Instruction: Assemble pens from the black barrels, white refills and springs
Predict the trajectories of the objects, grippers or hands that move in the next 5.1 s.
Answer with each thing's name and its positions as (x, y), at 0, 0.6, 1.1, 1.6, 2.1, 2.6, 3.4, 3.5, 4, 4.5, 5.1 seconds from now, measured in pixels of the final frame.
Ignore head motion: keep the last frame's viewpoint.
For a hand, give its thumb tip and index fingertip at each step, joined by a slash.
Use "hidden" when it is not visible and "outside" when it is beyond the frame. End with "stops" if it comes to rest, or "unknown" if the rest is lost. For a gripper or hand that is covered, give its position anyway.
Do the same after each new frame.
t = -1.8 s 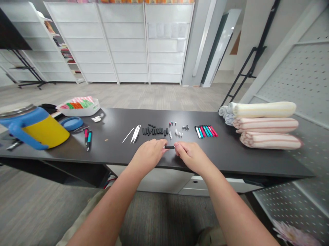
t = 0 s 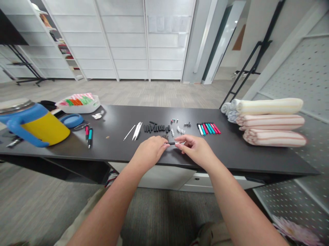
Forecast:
black pen grip section: (172, 143) (172, 143) (172, 143) (172, 143) (172, 142) (172, 143) (170, 146) (171, 146) (170, 144) (174, 143) (179, 141)
silver pen tip: (177, 143) (185, 134) (190, 133) hidden hidden hidden hidden hidden hidden hidden hidden
left hand: (168, 146)/(167, 146) (167, 145)/(167, 145) (167, 145)/(166, 145) (168, 146)/(166, 146) (168, 145)/(166, 145) (168, 145)/(166, 145) (170, 149)/(167, 148) (170, 148)/(165, 149) (171, 146)/(162, 149) (175, 144)/(164, 148) (172, 146)/(169, 147)
right hand: (176, 146)/(175, 143) (187, 137)/(185, 137) (191, 136)/(191, 132) (189, 136)/(190, 134) (186, 135)/(188, 129) (188, 135)/(186, 129) (172, 146)/(171, 150) (173, 145)/(173, 150) (173, 141)/(172, 147) (176, 139)/(174, 142) (174, 147)/(173, 143)

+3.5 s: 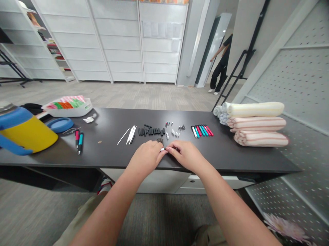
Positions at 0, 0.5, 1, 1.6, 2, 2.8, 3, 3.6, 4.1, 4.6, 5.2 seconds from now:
white pen barrel with black clicker: (162, 150) hidden hidden (166, 148) (165, 148) (163, 150) (161, 150) (139, 146) hidden hidden (166, 150)
black pen grip section: (166, 149) (166, 147) (169, 146) (174, 144) (178, 143) (168, 147) (167, 147) (145, 140) hidden hidden (171, 148)
left hand: (166, 151)/(160, 152) (166, 149)/(158, 152) (170, 147)/(159, 152) (167, 150)/(164, 150) (171, 150)/(164, 153) (170, 149)/(158, 155) (170, 148)/(156, 156) (147, 143)/(136, 154) (142, 140)/(144, 146) (145, 142)/(147, 147) (165, 154)/(165, 148)
right hand: (168, 148)/(168, 153) (168, 145)/(168, 151) (171, 142)/(169, 145) (169, 150)/(169, 146) (171, 145)/(172, 148) (172, 143)/(171, 146) (172, 143)/(171, 146) (177, 136)/(173, 134) (150, 143)/(150, 143) (157, 140)/(155, 139) (173, 149)/(174, 151)

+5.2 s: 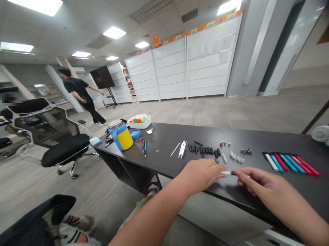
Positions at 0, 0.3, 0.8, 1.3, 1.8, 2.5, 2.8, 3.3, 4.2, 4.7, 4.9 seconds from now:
white pen barrel with black clicker: (225, 173) (222, 172) (222, 169) (217, 166) (217, 168) (217, 167) (218, 168) (214, 166) (215, 167) (210, 168) (210, 168)
black pen grip section: (234, 174) (234, 173) (235, 170) (232, 168) (229, 170) (231, 171) (231, 172) (235, 169) (235, 168) (250, 168) (251, 169)
white pen refill: hidden hidden hidden hidden hidden hidden hidden (226, 167) (225, 168) (217, 157) (214, 155)
left hand: (226, 178)/(224, 171) (223, 178)/(220, 172) (221, 172)/(221, 169) (216, 166)/(215, 169) (216, 167)/(215, 171) (215, 167)/(214, 171) (217, 168)/(216, 172) (213, 160)/(211, 171) (217, 172)/(216, 169) (208, 160)/(210, 162) (205, 158)/(208, 159)
right hand: (237, 174)/(236, 178) (237, 171)/(237, 180) (236, 167)/(239, 181) (232, 173)/(229, 168) (232, 173)/(231, 177) (231, 174)/(230, 171) (234, 172)/(232, 177) (238, 170)/(237, 171) (239, 167)/(238, 169) (254, 162)/(253, 164) (254, 161)/(252, 164)

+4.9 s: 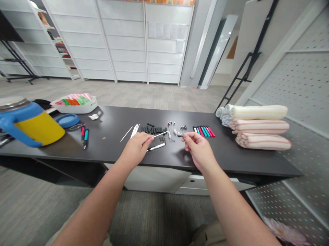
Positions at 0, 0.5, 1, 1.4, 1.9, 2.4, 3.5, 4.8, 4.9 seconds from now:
black pen grip section: (183, 141) (181, 142) (177, 140) (176, 140) (175, 140) (174, 142) (173, 140) (168, 144) (169, 144)
white pen refill: (160, 135) (130, 124) (108, 125) (113, 126) (109, 124) hidden hidden (126, 134) (126, 134)
left hand: (152, 139)/(155, 140) (125, 131)/(126, 128) (103, 122)/(102, 123) (116, 126)/(114, 127) (111, 127)/(109, 120) (125, 131)/(119, 120) (137, 139)/(136, 140) (173, 147)/(167, 144) (171, 144)/(167, 141)
right hand: (184, 135)/(184, 137) (182, 136)/(181, 139) (180, 138)/(180, 141) (180, 138)/(180, 141) (179, 139)/(179, 142) (177, 140)/(177, 143) (177, 141)/(175, 141) (171, 152)/(177, 152) (170, 153)/(175, 154)

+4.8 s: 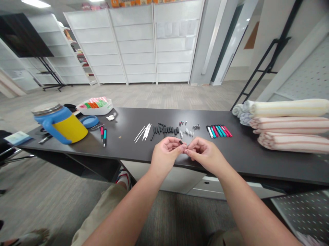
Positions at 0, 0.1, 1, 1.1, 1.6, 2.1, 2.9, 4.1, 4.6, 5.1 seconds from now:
white pen barrel with black clicker: (169, 146) (169, 146) (169, 146) (169, 146) (169, 146) (169, 146) (169, 146) (171, 148) (173, 150) (175, 150)
black pen grip section: (181, 143) (182, 144) (158, 135) (158, 135) (159, 135) hidden hidden hidden hidden hidden
left hand: (187, 146)/(180, 143) (185, 143)/(180, 140) (159, 137)/(157, 134) (158, 138)/(157, 134) (159, 138)/(158, 137) (162, 138)/(161, 140) (165, 140)/(163, 142) (172, 150)/(169, 150) (173, 152)/(170, 151) (173, 152)/(172, 150)
right hand: (184, 151)/(190, 152) (183, 152)/(189, 153) (188, 144)/(185, 133) (188, 143)/(185, 133) (187, 142)/(185, 133) (187, 142)/(186, 133) (186, 141)/(187, 136) (188, 140)/(188, 141) (183, 142)/(182, 143) (183, 142)/(181, 141)

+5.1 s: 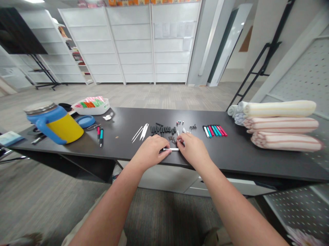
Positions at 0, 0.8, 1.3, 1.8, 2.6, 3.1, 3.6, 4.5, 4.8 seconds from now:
white pen barrel with black clicker: (172, 149) (173, 146) (170, 143) (170, 141) (177, 138) (178, 137) (176, 134) stops
left hand: (170, 151)/(169, 150) (169, 147)/(169, 146) (168, 144)/(167, 140) (166, 138)/(163, 135) (169, 144)/(170, 143) (170, 143)/(172, 146) (165, 136)/(165, 143) (164, 133)/(163, 142) (165, 135)/(164, 135)
right hand: (180, 141)/(178, 141) (172, 148)/(171, 147) (171, 148)/(172, 149) (173, 148)/(172, 148) (180, 137)/(179, 135) (183, 134)/(182, 135) (182, 135)/(180, 134) (179, 138)/(179, 136) (179, 137)/(179, 136)

